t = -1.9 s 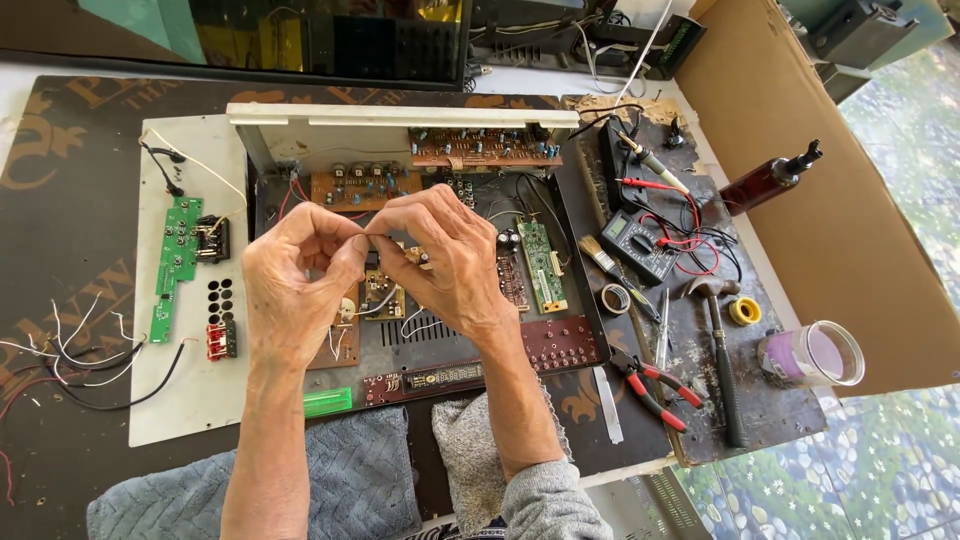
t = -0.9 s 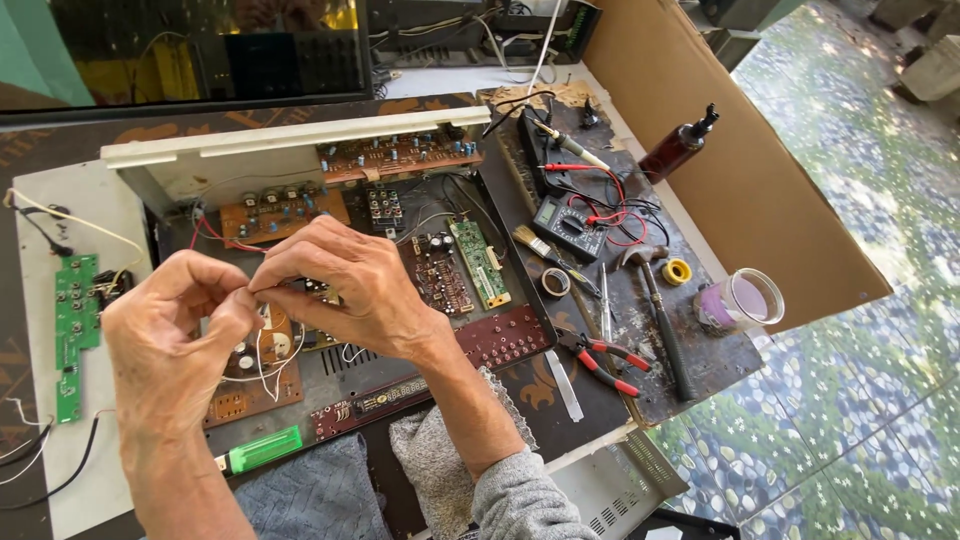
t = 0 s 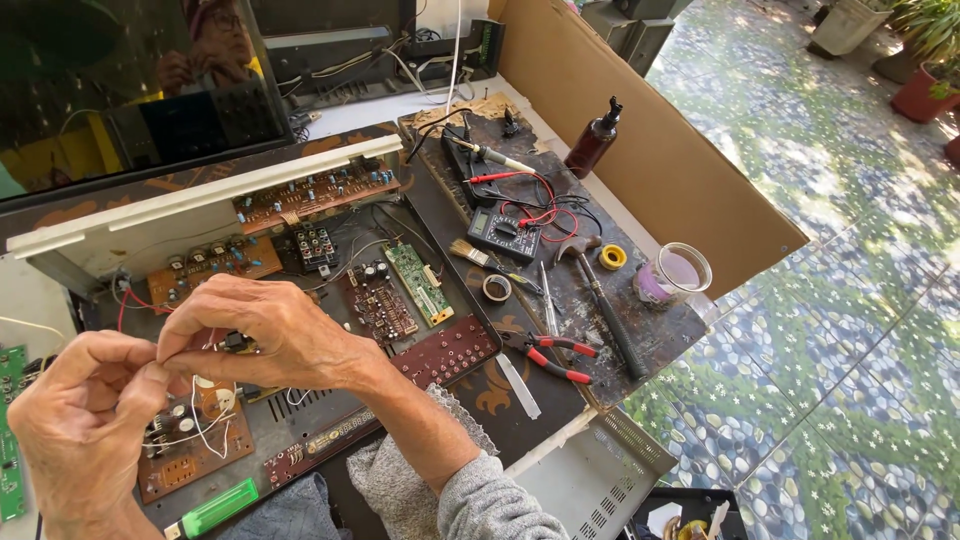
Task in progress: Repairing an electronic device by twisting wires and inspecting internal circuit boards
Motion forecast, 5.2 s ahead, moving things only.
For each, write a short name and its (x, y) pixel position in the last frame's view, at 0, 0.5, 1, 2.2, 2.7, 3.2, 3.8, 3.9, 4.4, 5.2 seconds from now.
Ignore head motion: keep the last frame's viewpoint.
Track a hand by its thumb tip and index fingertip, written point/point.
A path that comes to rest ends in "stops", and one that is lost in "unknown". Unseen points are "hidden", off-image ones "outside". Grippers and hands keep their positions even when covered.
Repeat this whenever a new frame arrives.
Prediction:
short thin white wire: (159, 361) (154, 350) (163, 344) (160, 335) (147, 338) (181, 323) (158, 341) (155, 336) (184, 338) (178, 328)
left hand: (163, 367)/(159, 359) (171, 336)/(158, 350) (176, 341)/(163, 344) (166, 339)/(166, 341) (152, 344)/(156, 345) (180, 336)/(178, 333) (150, 346)/(156, 342) (152, 343)/(155, 342) (186, 337)/(182, 343) (181, 331)/(179, 340)
right hand: (174, 361)/(166, 356) (185, 349)/(159, 338) (175, 350)/(167, 332) (169, 329)/(164, 326) (165, 339)/(155, 327) (193, 321)/(191, 312) (238, 485)/(229, 494) (271, 518)/(260, 532) (182, 350)/(176, 325) (183, 331)/(176, 324)

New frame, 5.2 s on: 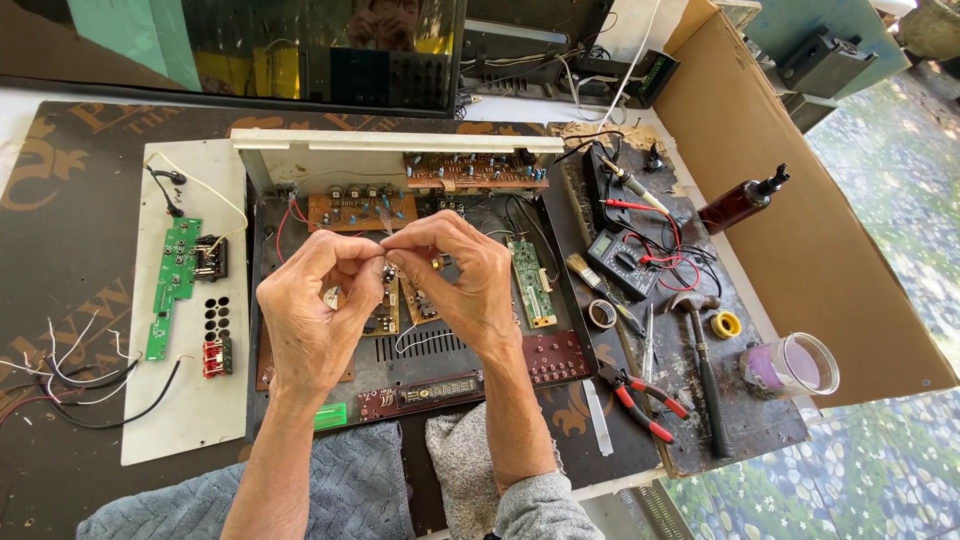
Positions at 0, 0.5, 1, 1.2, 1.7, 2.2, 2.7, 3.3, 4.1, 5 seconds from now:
right hand: (386, 252)/(386, 245) (395, 243)/(395, 235) (380, 259)/(382, 243) (383, 254)/(382, 244) (381, 250)/(377, 242) (376, 249)/(375, 242) (381, 240)/(384, 243) (400, 236)/(391, 226) (388, 245)/(388, 247) (395, 263)/(412, 204)

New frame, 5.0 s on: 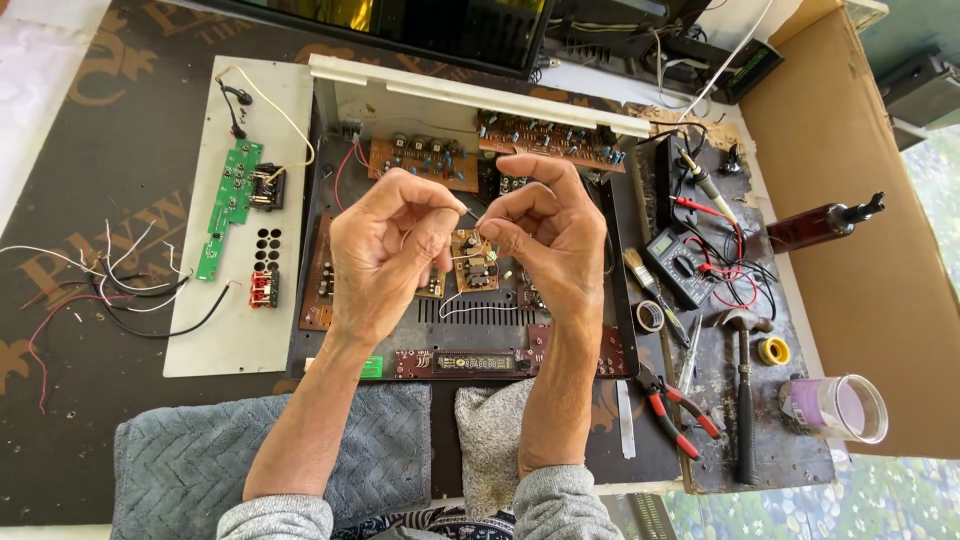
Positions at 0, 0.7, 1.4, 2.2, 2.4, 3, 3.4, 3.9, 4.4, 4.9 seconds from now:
short thin white wire: (468, 213) (481, 239) (478, 213) (474, 226) (465, 250) (467, 236) (454, 231) (438, 220) (435, 215) (449, 221)
left hand: (455, 216)/(459, 211) (482, 247)/(483, 244) (478, 234)/(481, 230) (462, 245)/(463, 246) (460, 244)/(459, 250) (469, 228)/(464, 226) (458, 212)/(449, 212) (458, 208)/(449, 204) (455, 212)/(446, 213) (468, 221)/(465, 217)
right hand: (478, 225)/(506, 164) (473, 221)/(496, 175) (499, 201)/(501, 189) (490, 221)/(484, 209) (497, 223)/(486, 216) (493, 206)/(485, 205) (480, 214)/(478, 201) (473, 219)/(483, 213) (474, 217)/(473, 206) (480, 214)/(484, 209)

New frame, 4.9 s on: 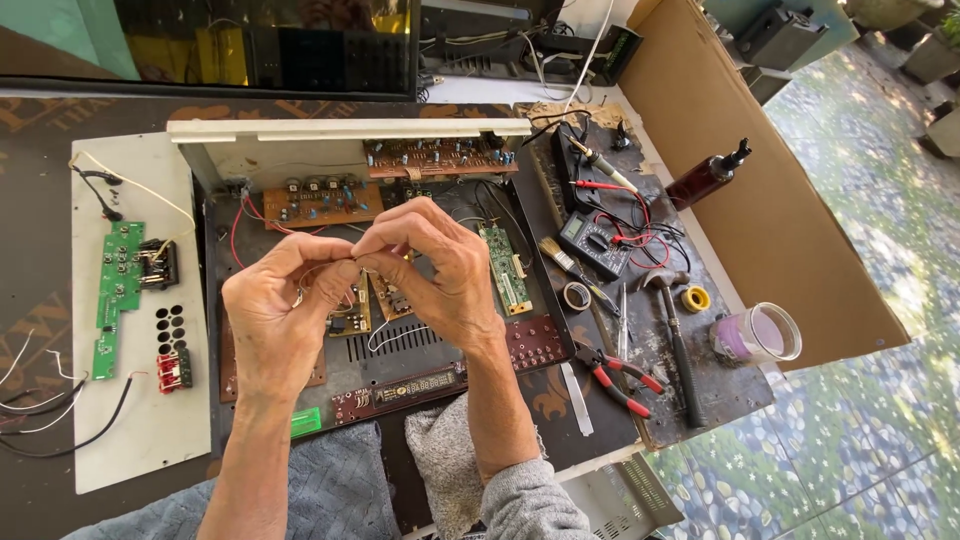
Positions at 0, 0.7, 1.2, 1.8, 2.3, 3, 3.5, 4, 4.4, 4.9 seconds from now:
short thin white wire: (333, 266) (427, 318) hidden hidden hidden hidden (489, 338) (491, 348) (487, 324) (443, 294)
left hand: (357, 259)/(355, 256) (411, 315)/(426, 312) (529, 284)/(531, 275) (558, 303)/(593, 250) (575, 477)/(569, 490) (535, 458)/(522, 482) (498, 342)/(511, 302) (511, 355)/(519, 255) (498, 330)/(490, 220) (474, 297)/(471, 240)
right hand: (357, 253)/(359, 248) (517, 315)/(584, 173) (488, 261)/(582, 206) (500, 228)/(590, 160) (640, 422)/(604, 429) (592, 438)/(574, 454) (513, 291)/(528, 269) (461, 232)/(511, 200) (433, 229)/(520, 184) (477, 247)/(497, 207)

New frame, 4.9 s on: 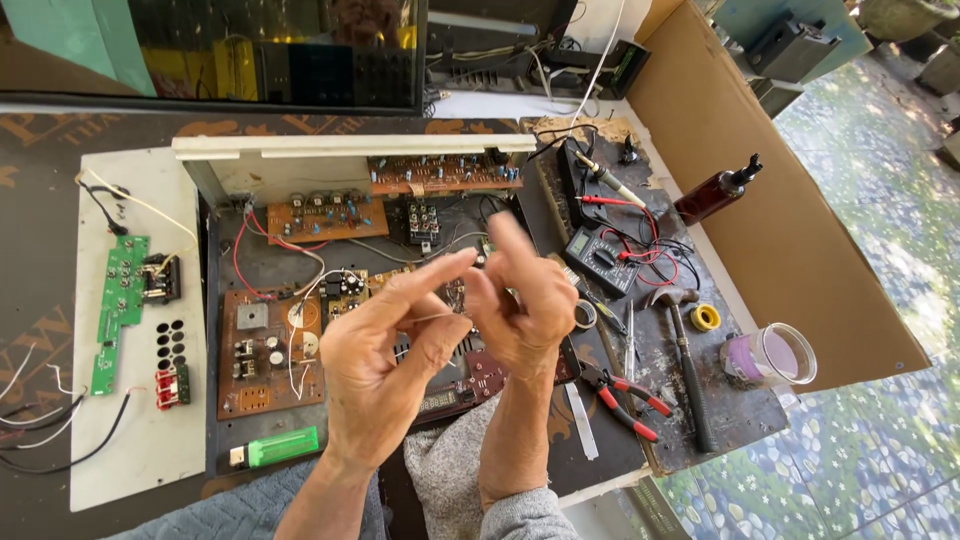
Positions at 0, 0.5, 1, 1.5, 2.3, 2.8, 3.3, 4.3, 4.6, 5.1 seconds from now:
short thin white wire: (435, 316) (416, 317) (417, 315) (439, 295) (435, 286) (433, 277) (413, 281) (372, 290) (351, 292) (342, 291)
left hand: (468, 320)/(464, 262) (448, 314)/(444, 291) (454, 332)/(430, 248) (449, 295)/(441, 285) (447, 283)/(444, 291) (446, 271)/(444, 275) (414, 258)/(416, 264) (352, 286)/(356, 298) (368, 286)/(365, 292) (356, 286)/(354, 296)
right hand: (473, 267)/(493, 226) (463, 305)/(440, 281) (473, 313)/(458, 269) (473, 291)/(473, 289) (588, 290)/(749, 244) (591, 279)/(630, 267) (439, 317)/(425, 305) (387, 273)/(397, 278) (385, 273)/(396, 270) (374, 275)/(384, 267)

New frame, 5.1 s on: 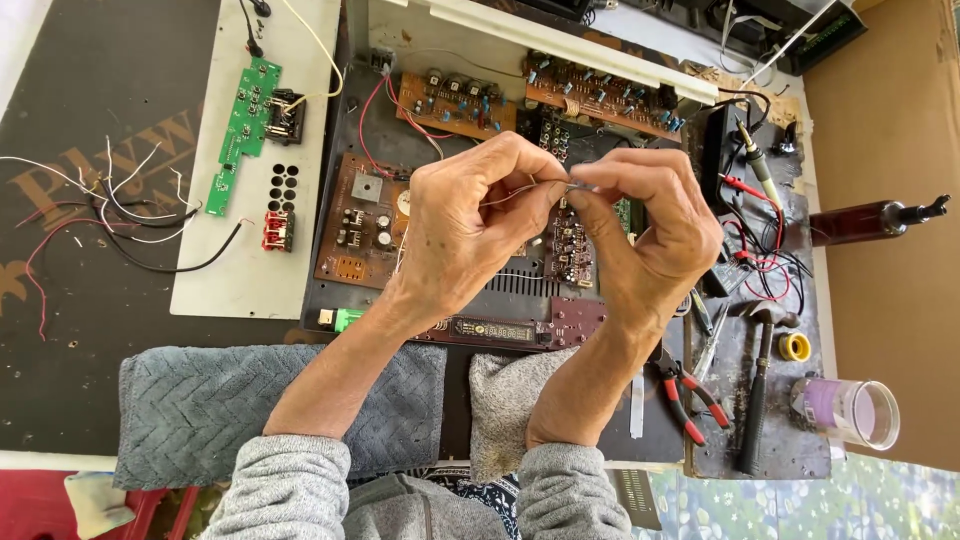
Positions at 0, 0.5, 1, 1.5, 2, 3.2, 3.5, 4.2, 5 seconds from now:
short thin white wire: (535, 186) (542, 187) (543, 186) (544, 180) (541, 182) (498, 152) (522, 179) (515, 183) (528, 183)
left hand: (557, 185)/(557, 195) (570, 187)/(564, 197) (572, 183)/(568, 188) (570, 182)/(570, 184) (570, 182)/(570, 177) (482, 151)/(493, 150) (542, 177)/(542, 176) (539, 185)/(541, 189) (540, 182)/(540, 180)
right hand: (569, 180)/(587, 175) (585, 168)/(585, 179) (632, 164)/(598, 171) (585, 166)/(588, 165) (577, 177)/(591, 173) (572, 186)/(604, 151) (569, 177)/(572, 161) (566, 185)/(563, 181) (586, 174)/(580, 178)

